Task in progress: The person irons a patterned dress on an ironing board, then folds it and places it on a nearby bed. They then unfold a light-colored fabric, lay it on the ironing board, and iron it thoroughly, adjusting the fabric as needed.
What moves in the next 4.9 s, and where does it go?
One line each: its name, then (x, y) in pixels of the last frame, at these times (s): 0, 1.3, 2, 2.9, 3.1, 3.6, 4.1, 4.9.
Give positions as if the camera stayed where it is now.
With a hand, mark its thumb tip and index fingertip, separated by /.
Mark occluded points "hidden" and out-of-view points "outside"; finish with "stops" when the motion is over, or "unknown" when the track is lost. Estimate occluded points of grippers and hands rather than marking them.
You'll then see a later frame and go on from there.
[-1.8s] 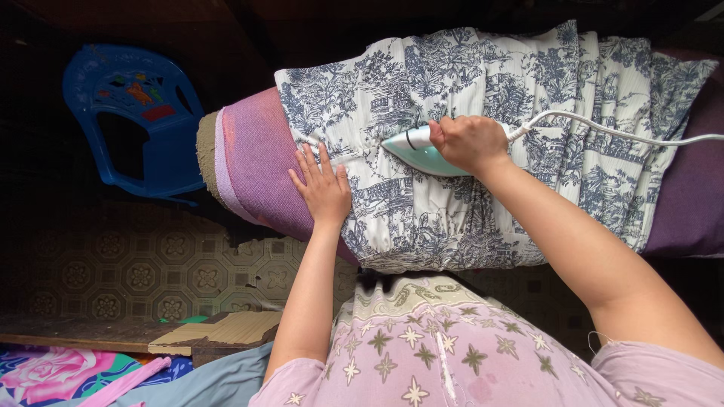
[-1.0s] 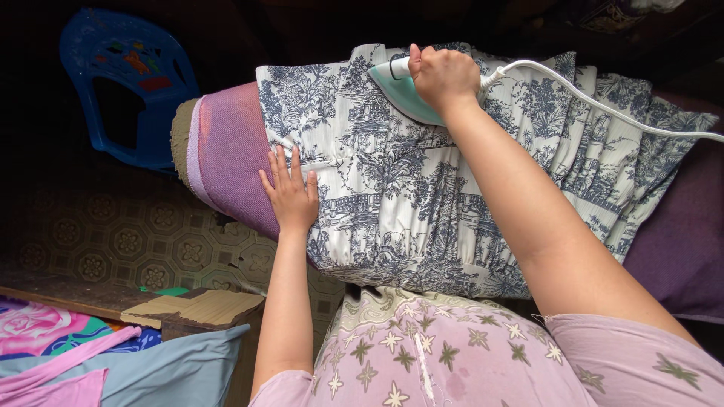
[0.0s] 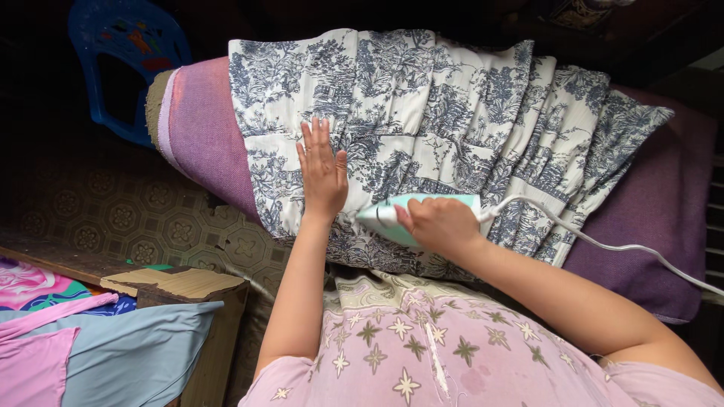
mint green and white iron: (416, 218) (461, 256) (529, 278) (604, 193) (627, 172) (682, 169) outside outside
left hand: (342, 150)/(324, 121) (412, 238)/(396, 202) (468, 248)/(449, 210) (531, 213)/(515, 174) (538, 204)/(522, 165) (574, 203)/(562, 159) (594, 219)/(604, 170) (519, 207)/(510, 160)
right hand: (398, 208)/(421, 216) (451, 208)/(461, 226) (521, 236)/(528, 254) (602, 156)/(599, 176) (628, 133)/(623, 154) (700, 126)/(680, 156) outside (582, 195)/(597, 170)

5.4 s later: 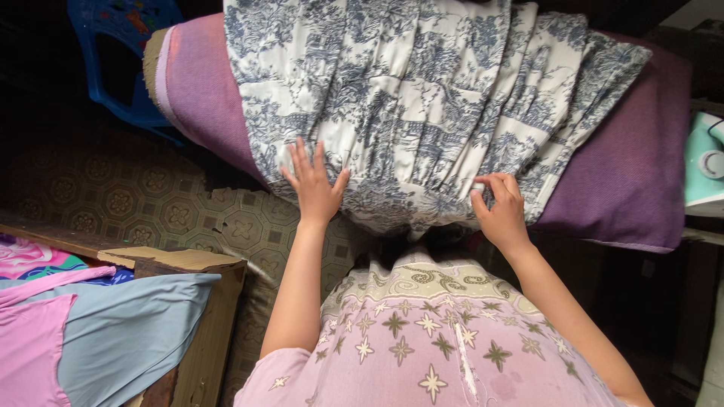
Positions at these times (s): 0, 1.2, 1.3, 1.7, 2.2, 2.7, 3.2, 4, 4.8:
navy and white patterned dress: (407, 113) (399, 128) (403, 140) (385, 227) (346, 342) outside outside outside outside
left hand: (348, 170)/(319, 141) (348, 241)/(349, 234) (337, 238)/(338, 232) (289, 275)/(287, 260) (228, 394)/(218, 341) outside outside outside outside
right hand: (473, 194)/(477, 183) (440, 242)/(444, 241) (452, 243)/(456, 243) (467, 279)/(483, 241) (461, 335)/(464, 272) (393, 378)/(383, 321) outside/(343, 378) (240, 261)/(240, 264) (78, 332)/(81, 332)

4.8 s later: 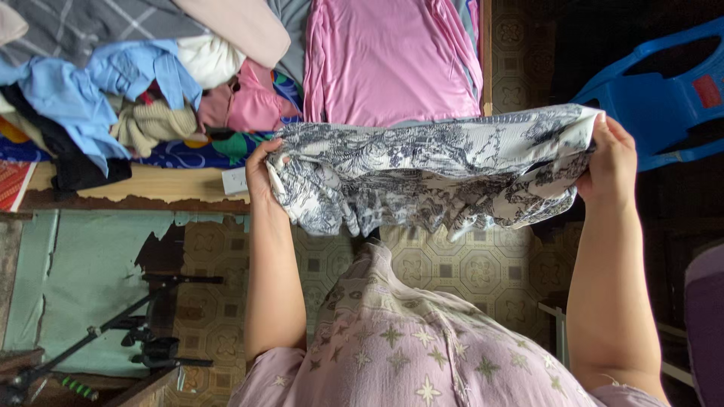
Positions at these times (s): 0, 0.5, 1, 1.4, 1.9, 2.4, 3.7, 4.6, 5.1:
navy and white patterned dress: (430, 170) (369, 152) (351, 158) (351, 158) (365, 165) (380, 168) (355, 4) stops
pale pink sheer fabric: (235, 25) (235, 25) (235, 25) (235, 25) (235, 25) (235, 25) (235, 25) (235, 25) outside
left hand: (277, 138)/(281, 138) (242, 99)/(250, 97) (300, 138)/(296, 138) (322, 152)/(309, 153) (312, 150)/(294, 117) (316, 115)/(311, 113) (315, 81)/(294, 51) (271, 42)/(270, 36) (319, 17)/(321, 17)
right hand: (602, 114)/(583, 112) (517, 60)/(511, 60) (407, 126)/(417, 114) (380, 144)/(386, 129) (381, 127)/(383, 110) (385, 108)/(380, 98) (362, 79)/(370, 52) (369, 51)/(378, 26) (358, 39)/(362, 13)

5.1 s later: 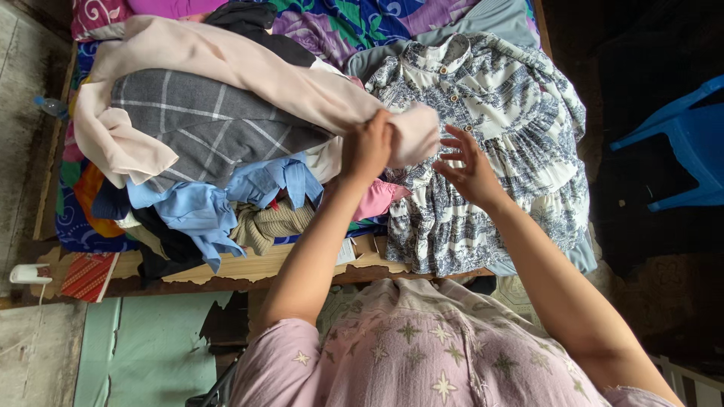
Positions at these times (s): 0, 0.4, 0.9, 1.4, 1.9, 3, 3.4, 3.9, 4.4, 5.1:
pale pink sheer fabric: (243, 66) (308, 57) (323, 36) (354, 99) (534, 210) (614, 393) outside outside outside outside
left hand: (386, 123)/(387, 120) (491, 143)/(491, 129) (382, 92)/(388, 70) (457, 130)/(481, 118) (562, 195)/(580, 179) (656, 401)/outside outside outside outside (608, 258)/(608, 240)
right hand: (434, 165)/(445, 129) (504, 165)/(496, 148) (573, 147)/(561, 143) (553, 193)/(585, 173) (580, 240)/(581, 231) outside outside outside outside outside

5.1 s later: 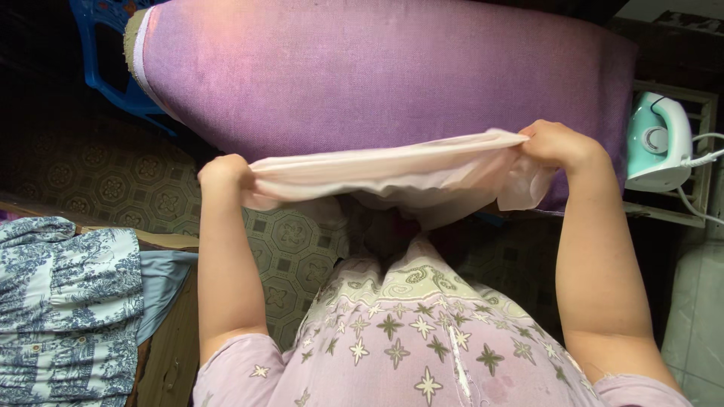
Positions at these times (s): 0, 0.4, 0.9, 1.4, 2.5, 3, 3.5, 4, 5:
pale pink sheer fabric: (390, 175) (385, 118) (409, 76) (459, 66) (416, 122) (396, 111) (398, 116) (409, 122) (440, 142)
left hand: (253, 180)/(244, 167) (192, 81)/(226, 89) outside outside (321, 115)/(291, 88) (261, 149)/(249, 152) (331, 196)/(310, 182) (358, 205)/(353, 208) (258, 128)/(278, 120)
right hand: (524, 144)/(513, 145) (570, 66)/(538, 66) (571, 37)/outside outside (488, 167)/(505, 136) (433, 214)/(435, 182) (444, 195)/(454, 190) (451, 235)/(456, 226) (617, 183)/(635, 149)

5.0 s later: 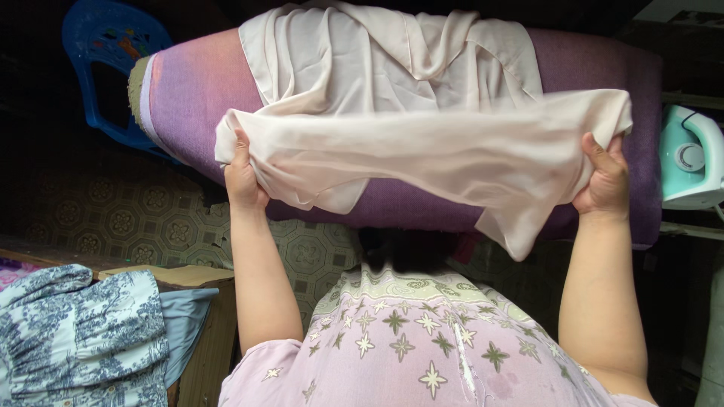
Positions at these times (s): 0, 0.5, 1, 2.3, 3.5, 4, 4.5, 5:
pale pink sheer fabric: (413, 124) (424, 129) outside (398, 129) (405, 123) (423, 81) (442, 82) (417, 115)
left hand: (238, 133)/(258, 125) (355, 159)/(344, 151) outside (378, 176)/(363, 154) (303, 153)/(301, 148) (283, 67)/(321, 54) (237, 115)/(193, 87) (275, 150)/(244, 132)
right hand: (585, 139)/(600, 107) (486, 183)/(500, 147) (720, 2)/outside (550, 180)/(577, 154) (576, 171)/(580, 182) (583, 80)/(571, 68) (679, 108)/(673, 96) (569, 178)/(590, 162)

